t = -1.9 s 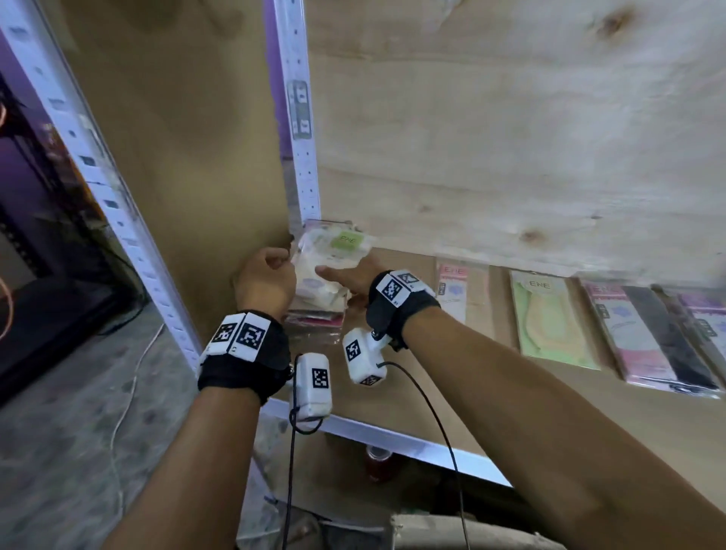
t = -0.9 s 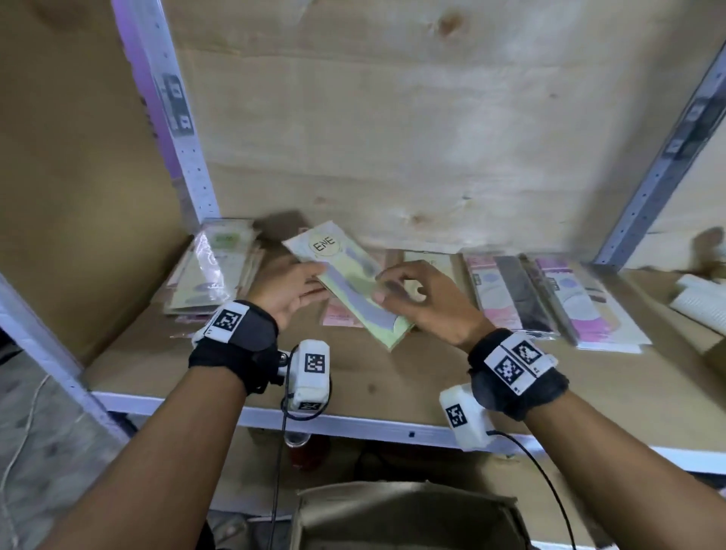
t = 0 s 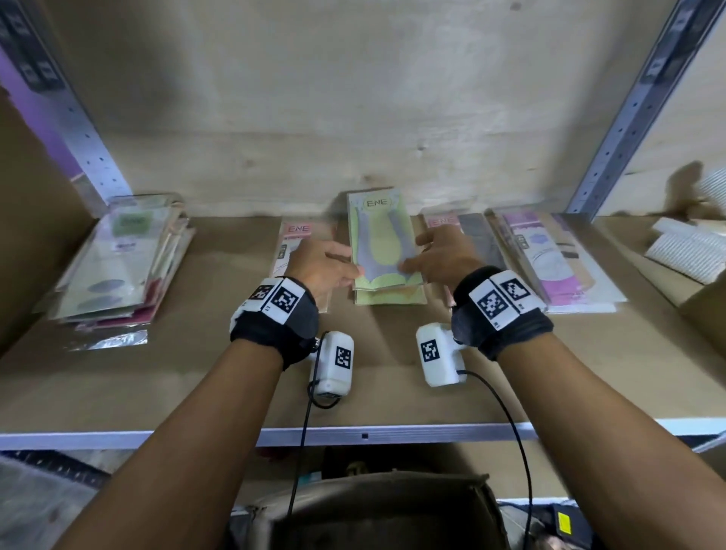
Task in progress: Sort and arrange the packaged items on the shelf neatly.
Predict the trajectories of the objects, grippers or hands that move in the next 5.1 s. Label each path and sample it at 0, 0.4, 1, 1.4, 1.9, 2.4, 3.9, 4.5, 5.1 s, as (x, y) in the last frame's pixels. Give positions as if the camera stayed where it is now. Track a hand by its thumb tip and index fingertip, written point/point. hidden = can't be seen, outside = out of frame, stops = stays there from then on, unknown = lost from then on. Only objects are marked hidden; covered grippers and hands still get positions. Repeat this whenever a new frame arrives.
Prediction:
green packet with grey foot socks: (382, 240) (385, 256) (384, 249) (384, 249) (384, 249) (384, 249) (384, 249) hidden hidden
green packet with grey foot socks: (117, 259) (117, 259) (117, 259) (117, 259) (96, 257) (149, 250) (383, 288) (369, 263) (374, 252)
left hand: (362, 275)/(349, 256) (358, 283)/(356, 272) (334, 260)/(326, 249) (133, 248)/(140, 246) (96, 283)/(97, 294) (142, 200)/(160, 228) (299, 207)/(325, 240) (361, 317)/(365, 314) (349, 300)/(339, 290)
right hand: (397, 270)/(416, 248) (401, 286)/(419, 270) (394, 263)/(406, 245) (246, 272)/(242, 270) (136, 284)/(151, 281) (212, 279)/(207, 263) (426, 295)/(426, 295) (401, 309)/(406, 291) (400, 290)/(414, 281)

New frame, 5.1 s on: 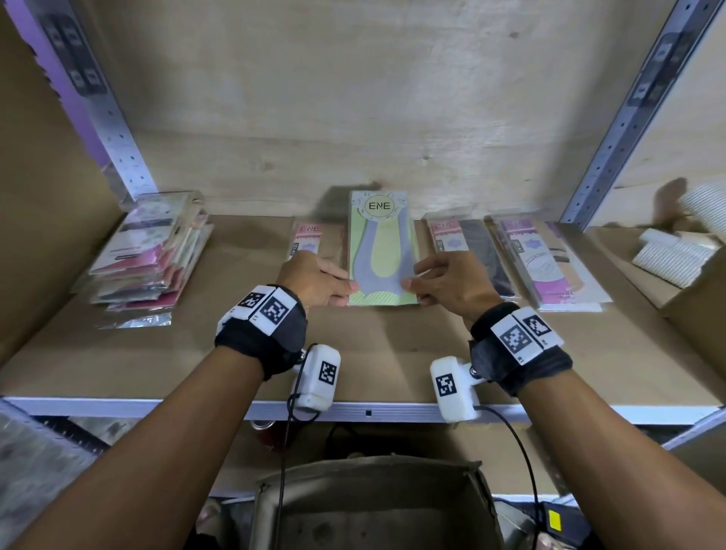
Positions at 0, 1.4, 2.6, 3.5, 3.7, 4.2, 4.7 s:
beige stocking packet with pink label: (145, 232) (145, 232) (164, 231) (321, 245) (345, 266) (371, 309) (361, 297)
left hand: (357, 291)/(347, 283) (370, 282)/(359, 274) (97, 261)/(114, 274) (287, 200)/(292, 196) (312, 234)/(313, 229) (303, 243)/(308, 258) (295, 210)/(301, 232)
right hand: (403, 283)/(417, 276) (412, 287)/(424, 276) (155, 259)/(166, 258) (348, 245)/(348, 260) (377, 288)/(378, 294) (415, 311)/(417, 305) (413, 304)/(404, 299)

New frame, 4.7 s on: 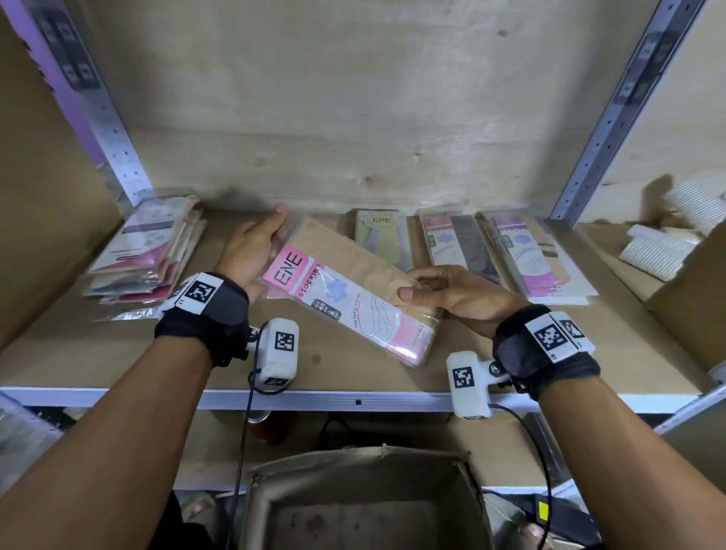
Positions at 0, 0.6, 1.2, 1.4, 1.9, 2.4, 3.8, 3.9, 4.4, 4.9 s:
beige stocking packet with pink label: (353, 290) (357, 285) (329, 232) (301, 230) (283, 250) (285, 250) (277, 258) stops
beige stocking packet with pink label: (144, 234) (144, 234) (144, 234) (144, 234) (144, 234) (144, 234) (148, 236) (158, 237) (218, 224) (322, 259)
left hand: (287, 203)/(293, 226) (297, 202)/(309, 221) (319, 237)/(326, 255) (302, 278)/(300, 262) (273, 279)/(273, 277) (277, 288)/(273, 281) (105, 270)/(111, 258) (114, 280)/(128, 253) (205, 180)/(200, 193) (277, 209)/(275, 202)
right hand: (403, 296)/(395, 291) (407, 292)/(399, 289) (370, 258)/(371, 248) (338, 256)/(341, 252) (312, 272)/(326, 255) (311, 280)/(325, 268) (173, 261)/(177, 246) (191, 256)/(189, 241) (281, 141)/(272, 183) (366, 279)/(362, 278)

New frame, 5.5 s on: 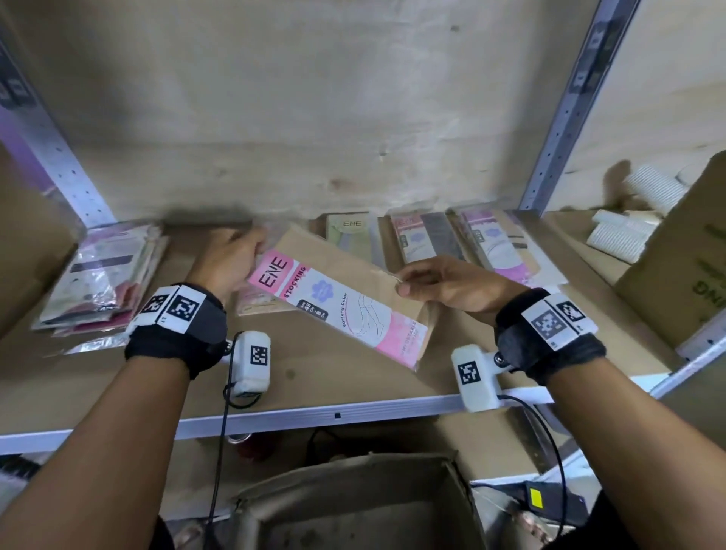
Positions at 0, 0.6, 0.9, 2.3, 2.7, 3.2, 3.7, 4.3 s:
beige stocking packet with pink label: (344, 295) (334, 292) (330, 289) (294, 222) (306, 227) (326, 258) (350, 252) (300, 222)
left hand: (269, 224)/(266, 250) (264, 246)/(271, 268) (269, 249)/(272, 267) (303, 238)/(307, 233) (315, 247)/(316, 243) (334, 274)/(336, 267) (337, 314)/(339, 303) (287, 274)/(280, 262)
right hand: (400, 291)/(393, 291) (396, 288)/(386, 282) (387, 287)/(377, 283) (383, 293)/(373, 281) (380, 275)/(367, 265) (371, 292)/(369, 287) (381, 303)/(383, 289) (323, 266)/(334, 254)

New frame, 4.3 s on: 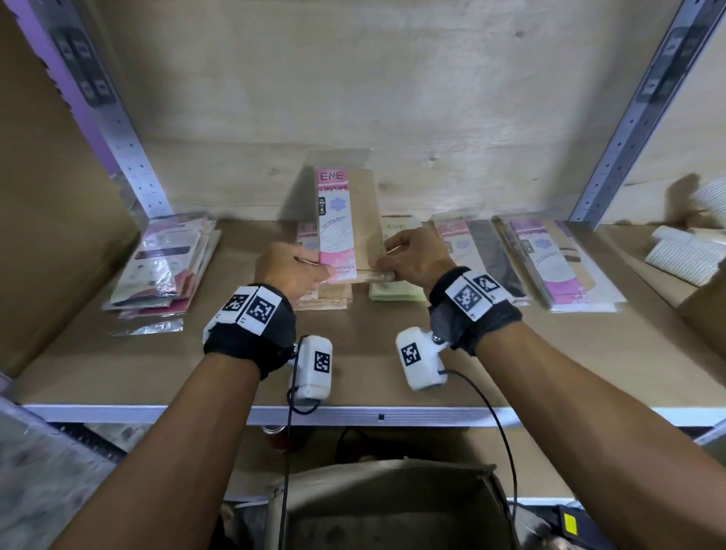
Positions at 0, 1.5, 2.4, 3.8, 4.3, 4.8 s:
beige stocking packet with pink label: (349, 223) (337, 258) stops
black stocking packet with pink label: (161, 261) (161, 261) (180, 269) (380, 280) (390, 274) (382, 267)
left hand: (336, 273)/(330, 261) (246, 248)/(242, 245) (144, 277)/(147, 294) (301, 238)/(309, 254) (318, 225)/(327, 247) (317, 223)/(309, 254)
right hand: (370, 268)/(381, 256) (316, 244)/(328, 233) (198, 283)/(202, 276) (459, 264)/(458, 271) (470, 261)/(465, 267) (462, 256)/(459, 258)

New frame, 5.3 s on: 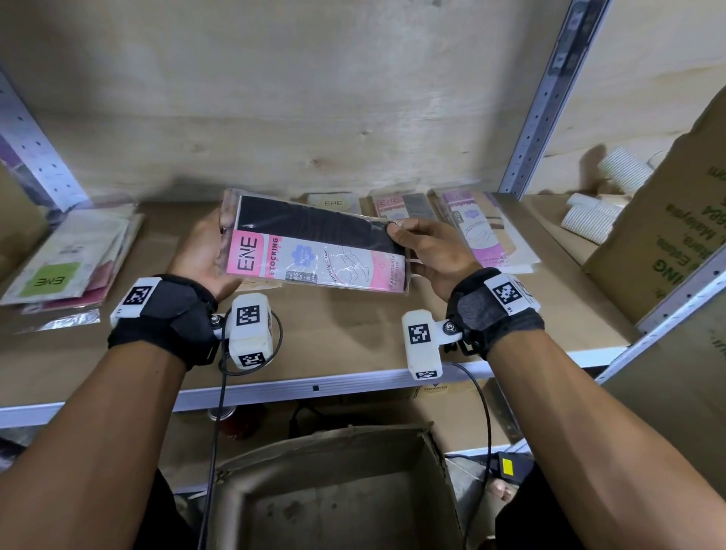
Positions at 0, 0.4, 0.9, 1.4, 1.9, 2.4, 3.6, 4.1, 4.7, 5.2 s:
black stocking packet with pink label: (316, 242) (321, 223) (328, 223) (358, 199) (411, 224) (414, 227) (409, 219) stops
green packet with white foot socks: (69, 257) (69, 257) (69, 257) (69, 257) (69, 257) (69, 257) (90, 252) (109, 257) (269, 186) (347, 238)
left hand: (229, 191)/(232, 226) (179, 195)/(236, 211) (322, 250)/(324, 243) (348, 238)/(348, 219) (404, 253)/(389, 242) (408, 255)/(389, 243) outside (22, 241)/(22, 252) (210, 177)/(205, 179) (314, 214)/(316, 214)
right hand: (391, 229)/(391, 235) (401, 221)/(391, 227) (362, 254)/(370, 233) (393, 238)/(401, 228) (440, 241)/(448, 236) (443, 246)/(449, 244) (81, 248)/(118, 256) (102, 278)/(111, 264) (307, 154)/(287, 192) (368, 253)/(369, 257)

